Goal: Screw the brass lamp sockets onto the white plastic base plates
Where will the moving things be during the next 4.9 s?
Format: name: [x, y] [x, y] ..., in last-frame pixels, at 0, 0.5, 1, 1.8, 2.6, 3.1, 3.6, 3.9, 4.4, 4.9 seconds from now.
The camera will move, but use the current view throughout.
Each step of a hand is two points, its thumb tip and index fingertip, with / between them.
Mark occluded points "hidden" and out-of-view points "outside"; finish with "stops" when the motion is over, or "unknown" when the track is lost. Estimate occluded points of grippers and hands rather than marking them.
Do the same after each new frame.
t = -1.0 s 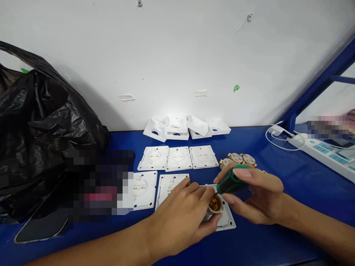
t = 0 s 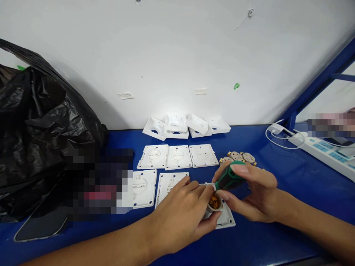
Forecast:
right hand: [223, 193]/[235, 169] [220, 193]/[229, 166] [220, 193]/[224, 161] [219, 193]/[226, 163] [219, 193]/[227, 162] [218, 195]/[228, 162] [218, 195]/[230, 163] [217, 196]/[230, 162] [217, 197]/[230, 163] [217, 194]/[231, 162]

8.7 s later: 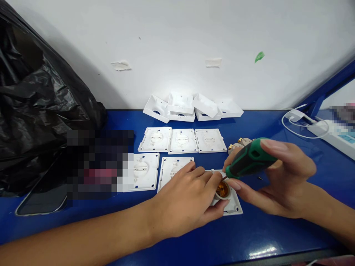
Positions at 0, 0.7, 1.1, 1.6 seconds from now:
left hand: [227, 199]/[215, 197] [228, 202]/[216, 197] [226, 200]/[220, 192] [227, 200]/[218, 192]
right hand: [226, 191]/[275, 148] [227, 190]/[275, 149] [229, 184]/[276, 139] [230, 182]/[248, 144]

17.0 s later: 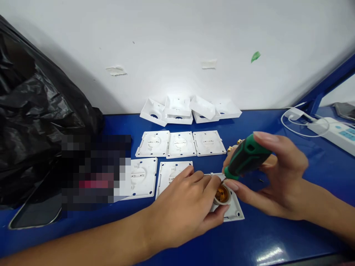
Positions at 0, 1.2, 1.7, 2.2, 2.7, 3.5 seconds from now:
left hand: [226, 204]/[216, 202] [220, 205]/[214, 202] [220, 204]/[219, 195] [221, 206]/[219, 200] stops
right hand: [228, 187]/[258, 140] [231, 181]/[254, 133] [233, 180]/[267, 136] [238, 187]/[271, 150] [238, 188]/[272, 155] [243, 196]/[280, 150]

